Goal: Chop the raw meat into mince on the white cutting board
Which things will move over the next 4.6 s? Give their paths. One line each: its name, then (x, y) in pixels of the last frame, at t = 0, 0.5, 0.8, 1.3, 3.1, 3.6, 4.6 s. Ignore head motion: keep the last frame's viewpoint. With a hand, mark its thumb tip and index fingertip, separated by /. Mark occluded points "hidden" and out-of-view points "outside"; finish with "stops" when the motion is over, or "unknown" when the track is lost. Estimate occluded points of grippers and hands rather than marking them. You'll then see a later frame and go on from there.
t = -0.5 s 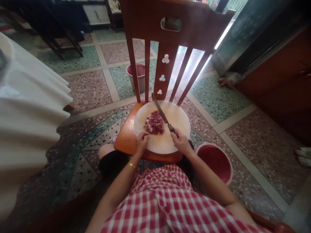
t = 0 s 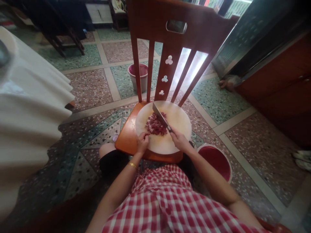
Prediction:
steel cleaver with dark handle: (162, 113) (160, 110) (162, 117) (162, 109) (159, 125) (179, 122) (170, 102)
left hand: (146, 136)/(150, 135) (146, 136)/(150, 135) (146, 136)/(150, 135) (146, 136)/(150, 135) (146, 136)/(149, 135) (151, 131)/(148, 124) (150, 133)/(153, 129)

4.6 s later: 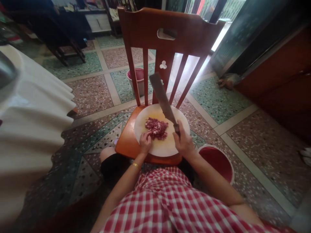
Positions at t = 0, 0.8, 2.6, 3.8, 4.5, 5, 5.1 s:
steel cleaver with dark handle: (165, 106) (162, 117) (162, 118) (169, 122) (161, 119) (162, 127) (161, 122)
left hand: (149, 136)/(152, 132) (150, 136)/(152, 133) (151, 135)/(153, 131) (159, 120)/(159, 123) (149, 132)/(147, 128) (153, 133)/(151, 128) (153, 133)/(152, 128)
right hand: (172, 136)/(174, 123) (171, 139)/(169, 128) (172, 138)/(170, 141) (177, 139)/(174, 142) (170, 138)/(168, 139) (169, 140)/(168, 144) (170, 139)/(168, 141)

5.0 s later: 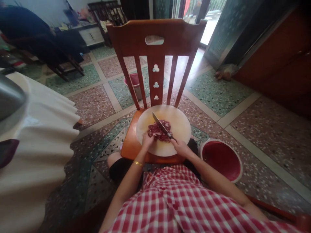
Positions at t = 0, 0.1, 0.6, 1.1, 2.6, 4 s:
steel cleaver with dark handle: (162, 126) (160, 121) (165, 117) (168, 126) (161, 125) (162, 125)
right hand: (170, 137)/(170, 141) (171, 137)/(169, 139) (174, 136)/(172, 136) (175, 138)/(174, 141) (170, 136)/(167, 127) (171, 136)/(169, 126)

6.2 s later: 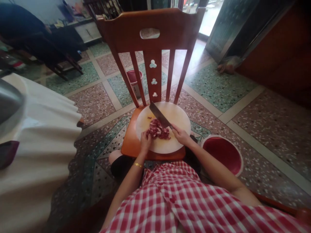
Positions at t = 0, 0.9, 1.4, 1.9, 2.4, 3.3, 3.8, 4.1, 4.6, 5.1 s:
steel cleaver with dark handle: (162, 118) (158, 126) (154, 124) (150, 118) (160, 127) (154, 124) (152, 118) (158, 127) (166, 127) (166, 128)
left hand: (149, 134)/(149, 129) (148, 136)/(150, 132) (148, 136)/(150, 135) (148, 137)/(150, 135) (149, 131)/(150, 130) (149, 136)/(152, 134) (148, 135)/(151, 134) (143, 130)/(144, 127) (149, 119)/(151, 118) (147, 128)/(150, 127)
right hand: (172, 130)/(169, 123) (167, 137)/(164, 128) (165, 139)/(162, 129) (163, 139)/(161, 128) (171, 141)/(168, 133) (166, 138)/(163, 129) (166, 138)/(163, 129) (169, 140)/(167, 132) (175, 141)/(173, 134) (174, 142)/(173, 135)

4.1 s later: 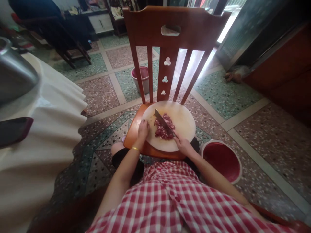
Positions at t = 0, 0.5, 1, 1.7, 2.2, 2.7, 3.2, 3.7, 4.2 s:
steel cleaver with dark handle: (165, 125) (173, 126) (172, 126) (166, 125) (169, 123) (171, 110) (168, 119) (169, 125) (173, 109)
left hand: (149, 126)/(150, 123) (156, 116)/(157, 116) (153, 125)/(155, 124) (146, 120)/(147, 120) (157, 120)/(159, 118) (156, 133)/(157, 130) (160, 136)/(158, 129) stops
right hand: (175, 139)/(173, 131) (181, 140)/(179, 134) (180, 141)/(178, 134) (175, 138)/(173, 129) (176, 137)/(175, 128) (178, 136)/(178, 124) (176, 137)/(175, 127) (176, 138)/(174, 128) (180, 133)/(180, 122)

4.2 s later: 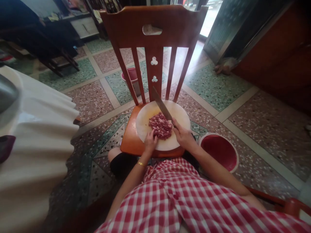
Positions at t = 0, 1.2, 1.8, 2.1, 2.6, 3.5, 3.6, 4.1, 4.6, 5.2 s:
steel cleaver with dark handle: (164, 109) (163, 109) (164, 122) (175, 117) (163, 117) (159, 110) (160, 115) (160, 125) (160, 111) (161, 125)
right hand: (173, 132)/(172, 120) (172, 132)/(171, 121) (174, 135)/(171, 127) (184, 126)/(182, 128) (174, 121)/(176, 123) (171, 131)/(170, 120) (171, 133)/(169, 122) (171, 136)/(167, 127) (173, 133)/(171, 122) (172, 137)/(169, 127)

